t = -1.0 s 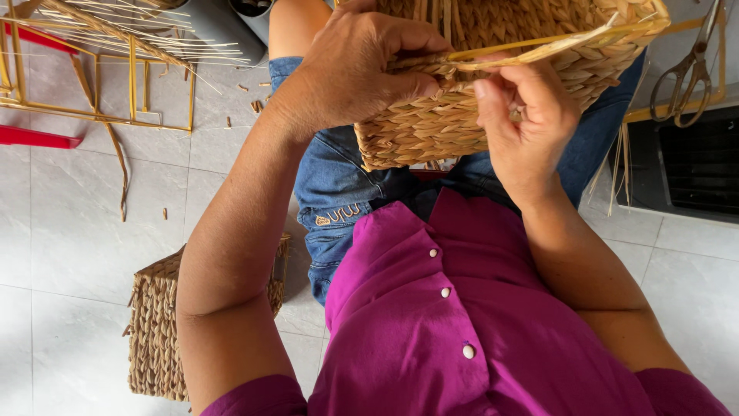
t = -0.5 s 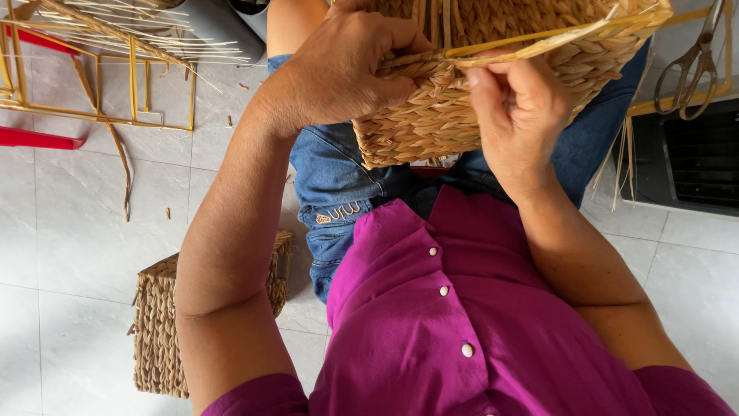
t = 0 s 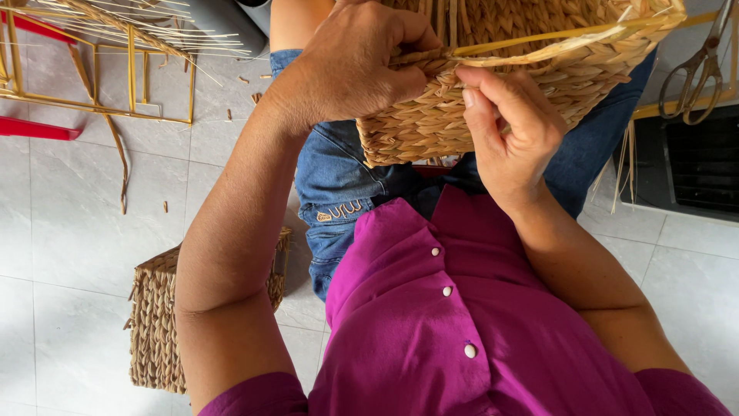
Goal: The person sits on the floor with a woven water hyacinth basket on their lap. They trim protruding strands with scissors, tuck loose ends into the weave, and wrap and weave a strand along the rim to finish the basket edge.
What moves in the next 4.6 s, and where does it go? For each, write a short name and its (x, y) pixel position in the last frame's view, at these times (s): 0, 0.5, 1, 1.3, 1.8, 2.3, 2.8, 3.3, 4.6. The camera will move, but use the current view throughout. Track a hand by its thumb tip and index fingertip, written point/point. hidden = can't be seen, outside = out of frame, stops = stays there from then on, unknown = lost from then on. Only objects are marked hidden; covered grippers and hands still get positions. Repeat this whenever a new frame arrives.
pale water hyacinth strand: (543, 53) (544, 52) (543, 55) (542, 58) (539, 58) (539, 60) (539, 60) (549, 45) (475, 116)
left hand: (421, 79)/(427, 52) (425, 78)/(431, 48) (423, 77)/(435, 49) (429, 85)/(431, 50) (431, 78)/(426, 51) (429, 74)/(426, 47) (424, 65)/(425, 49) (445, 62)/(452, 32) (468, 53)/(459, 50)
right hand: (468, 84)/(467, 72) (474, 63)/(483, 61) (475, 67)/(484, 57) (470, 71)/(478, 72) (472, 74)/(479, 70) (477, 65)/(483, 60) (475, 73)/(481, 67) (483, 59)/(483, 63) (493, 89)/(474, 62)

